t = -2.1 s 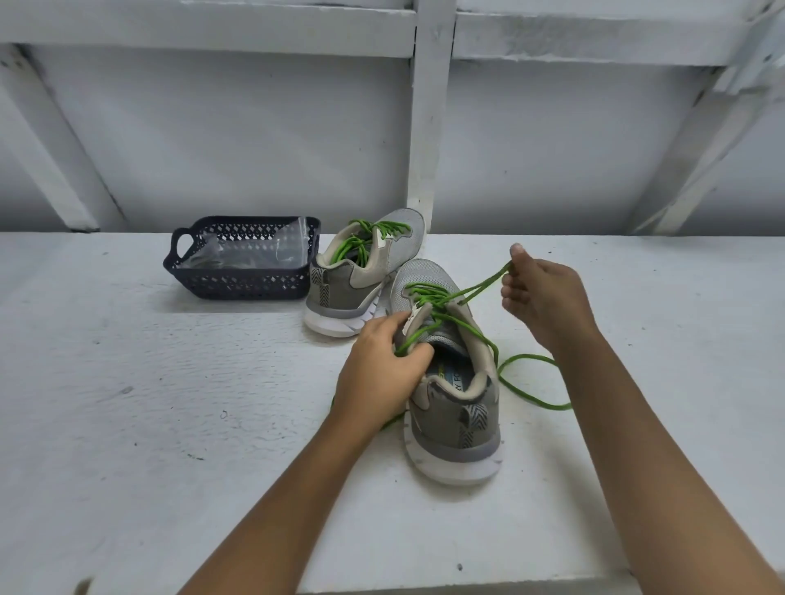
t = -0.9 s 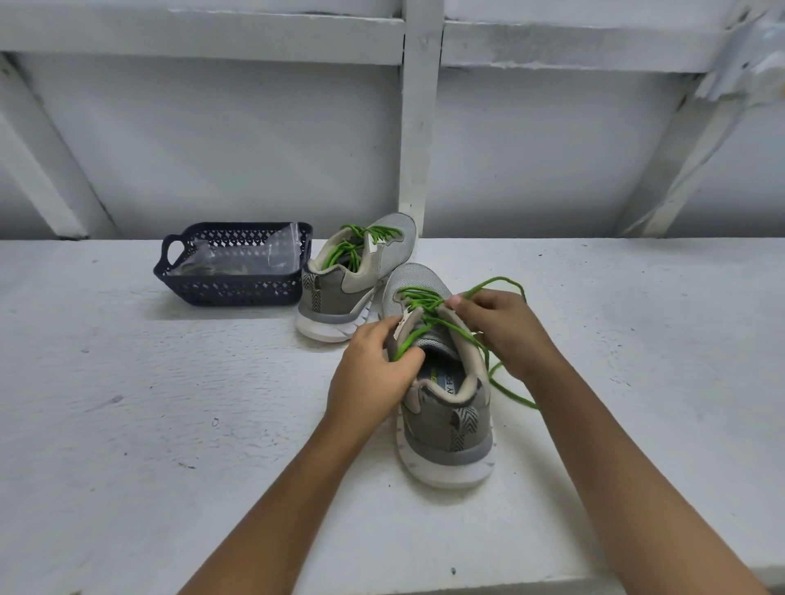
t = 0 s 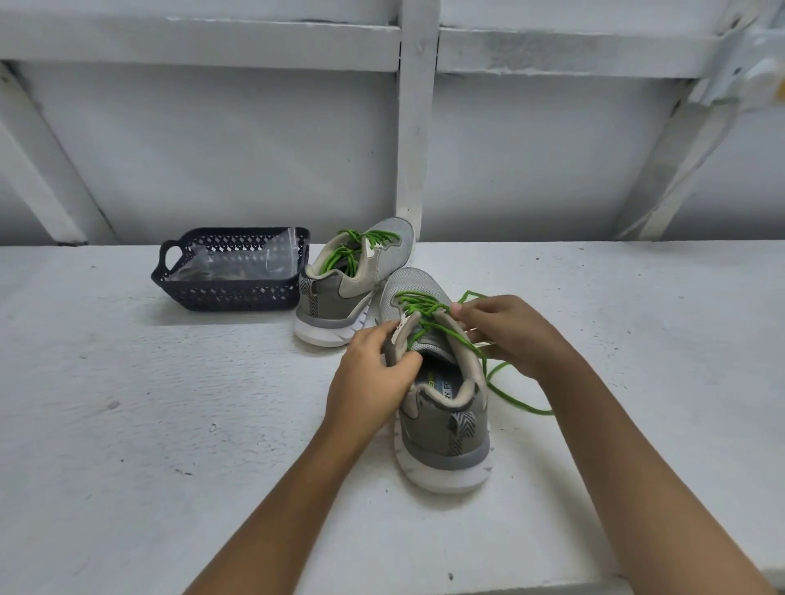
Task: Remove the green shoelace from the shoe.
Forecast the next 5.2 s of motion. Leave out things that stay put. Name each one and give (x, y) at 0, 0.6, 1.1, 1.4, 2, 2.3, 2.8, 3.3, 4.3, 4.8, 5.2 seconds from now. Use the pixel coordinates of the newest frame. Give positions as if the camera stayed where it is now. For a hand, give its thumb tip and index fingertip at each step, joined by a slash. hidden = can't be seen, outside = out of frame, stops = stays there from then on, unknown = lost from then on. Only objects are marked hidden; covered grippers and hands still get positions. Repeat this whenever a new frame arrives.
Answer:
green shoelace: (442, 319) (454, 324) (434, 312) (433, 310) (432, 309) (430, 308) (425, 305) (416, 302) (423, 308) stops
left hand: (414, 353)/(408, 320) (414, 354)/(408, 320) (407, 304)/(416, 307) (415, 309)/(418, 318) (416, 278)/(418, 277) (409, 294)/(408, 303) (396, 283)/(413, 279) (354, 260)/(362, 263) (394, 304)/(395, 305) (402, 304)/(404, 301) (388, 296)/(390, 307)
right hand: (449, 309)/(448, 325) (521, 265)/(513, 285) (452, 314)/(448, 325) (445, 316)/(448, 326) (452, 315)/(451, 329) (450, 316)/(450, 331) (452, 317)/(451, 331) (451, 315)/(451, 331) (452, 315)/(451, 330) (448, 315)/(450, 331) (450, 349)/(445, 325)

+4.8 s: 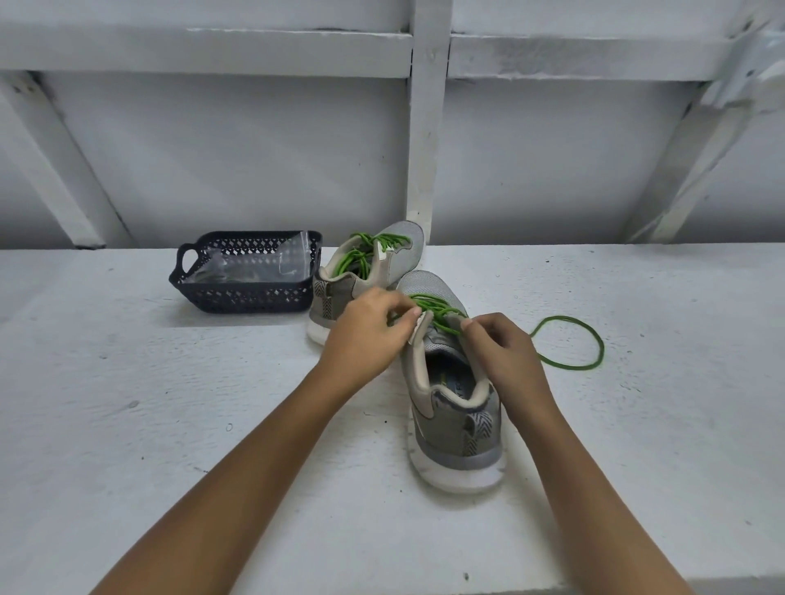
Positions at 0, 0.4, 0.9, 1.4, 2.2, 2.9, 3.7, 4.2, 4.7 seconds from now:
green shoelace: (437, 310) (436, 310) (437, 308) (422, 305) (421, 307) (435, 306) (433, 306) (439, 325) (443, 319)
left hand: (415, 307)/(416, 303) (400, 299)/(402, 309) (410, 306)/(411, 307) (349, 294)/(349, 292) (342, 312)/(344, 327) (405, 307)/(420, 306) (411, 310)/(408, 303) (438, 344)/(437, 335) (431, 347)/(420, 312)
right hand: (461, 317)/(462, 333) (462, 351)/(457, 327) (461, 346)/(454, 327) (460, 347)/(457, 331) (465, 349)/(456, 329) (466, 348)/(456, 331) (458, 316)/(462, 323) (459, 343)/(461, 353) (446, 310)/(444, 318)

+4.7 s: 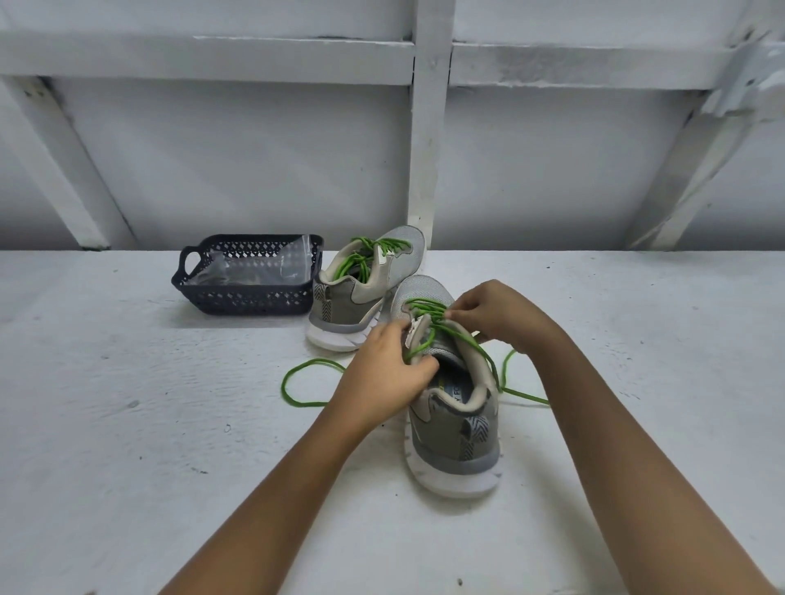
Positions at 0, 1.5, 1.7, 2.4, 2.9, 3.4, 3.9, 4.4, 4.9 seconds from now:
left hand: (429, 351)/(419, 316) (424, 351)/(427, 330) (425, 351)/(427, 325) (423, 353)/(428, 328) (423, 353)/(429, 335) (424, 353)/(428, 335) (424, 354)/(429, 329) (423, 352)/(428, 329) (422, 354)/(427, 337)
right hand: (445, 315)/(443, 322) (456, 292)/(460, 305) (465, 272)/(461, 294) (471, 285)/(468, 301) (468, 291)/(467, 302) (471, 290)/(467, 303) (462, 300)/(461, 312) (471, 293)/(470, 303) (477, 295)/(476, 307)

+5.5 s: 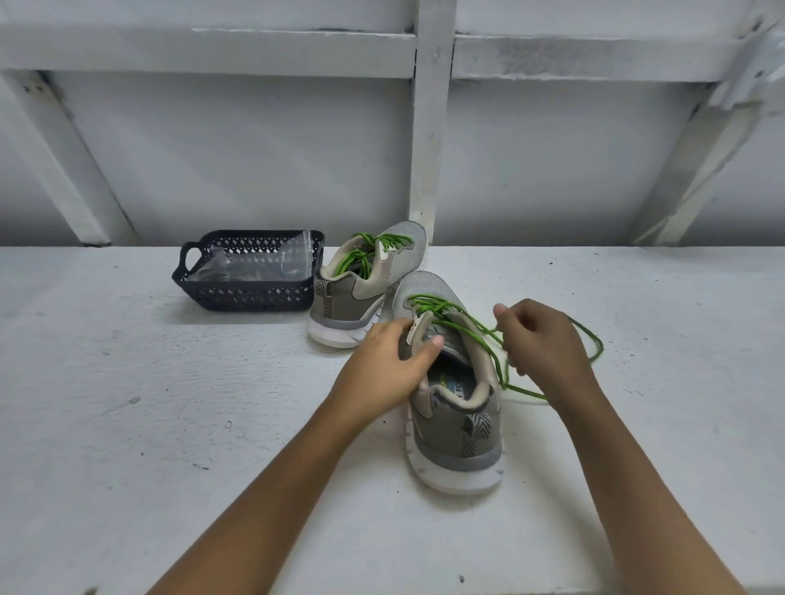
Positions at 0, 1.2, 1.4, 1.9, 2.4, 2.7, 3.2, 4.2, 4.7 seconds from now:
green shoelace: (464, 320) (440, 306) (442, 307) (431, 304) (431, 303) (437, 305) (433, 305) (423, 304) (425, 304)
left hand: (436, 332)/(417, 314) (419, 262)/(423, 269) (428, 271)/(447, 273) (389, 261)/(401, 262) (394, 267)/(398, 276) (418, 290)/(425, 270) (407, 297)/(410, 304) (390, 315)/(372, 322) (403, 289)/(401, 305)
right hand: (499, 303)/(500, 334) (467, 342)/(453, 318) stops

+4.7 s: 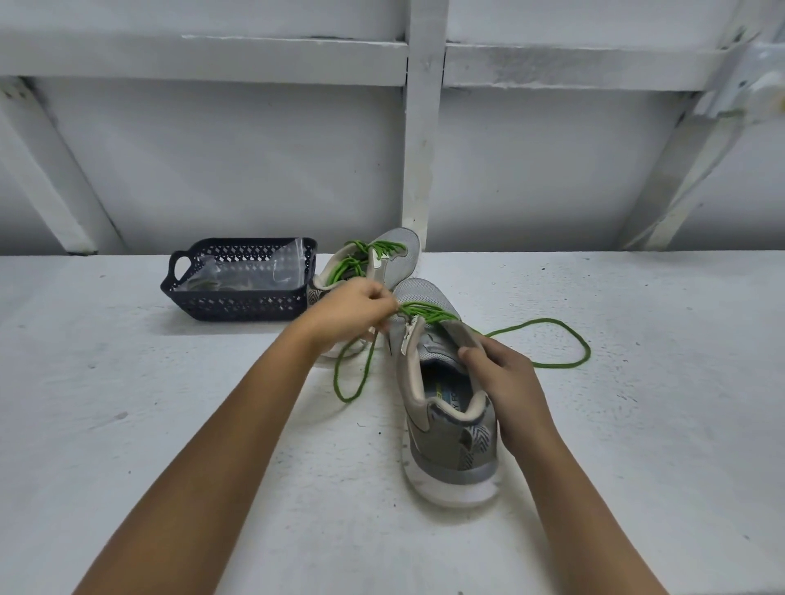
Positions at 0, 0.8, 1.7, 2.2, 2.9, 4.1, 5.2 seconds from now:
green shoelace: (420, 313) (415, 313) (415, 313) (426, 314) (435, 329) (434, 324) (439, 324)
left hand: (397, 298)/(396, 314) (370, 272)/(365, 278) (360, 314)/(355, 326) (400, 310)/(401, 298) (435, 360)/(417, 358) (421, 358)/(411, 317) (425, 359)/(412, 324)
right hand: (462, 352)/(446, 327) (462, 350)/(447, 329) (460, 344)/(447, 332) (461, 323)/(458, 322) (449, 346)/(448, 357) (441, 293)/(448, 309) (461, 276)/(461, 297)

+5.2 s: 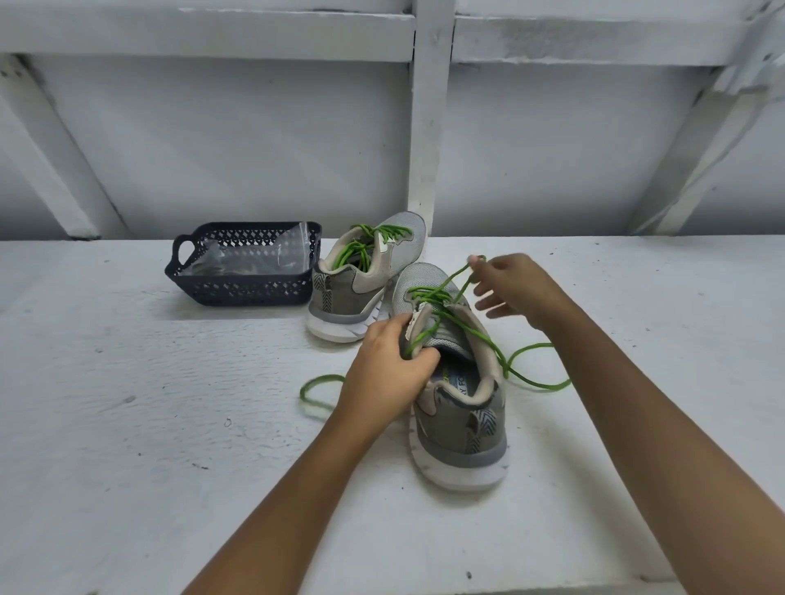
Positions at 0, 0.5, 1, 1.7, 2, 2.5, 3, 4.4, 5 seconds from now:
green shoelace: (446, 309) (452, 305) (458, 302) (459, 308) (452, 311) (464, 308) (460, 305) (459, 302) (456, 300)
left hand: (433, 344)/(420, 309) (433, 347)/(425, 316) (434, 348)/(427, 314) (433, 350)/(422, 312) (435, 345)/(419, 310) (432, 352)/(431, 320) (433, 348)/(428, 315) (419, 280)/(423, 286) (410, 283)/(416, 283)
right hand: (469, 260)/(469, 282) (505, 228)/(492, 258) (528, 215)/(517, 232) (487, 257)/(483, 279) (447, 298)/(453, 305) (498, 250)/(523, 254) (468, 274)/(485, 263) (469, 341)/(470, 314) (470, 341)/(472, 316)

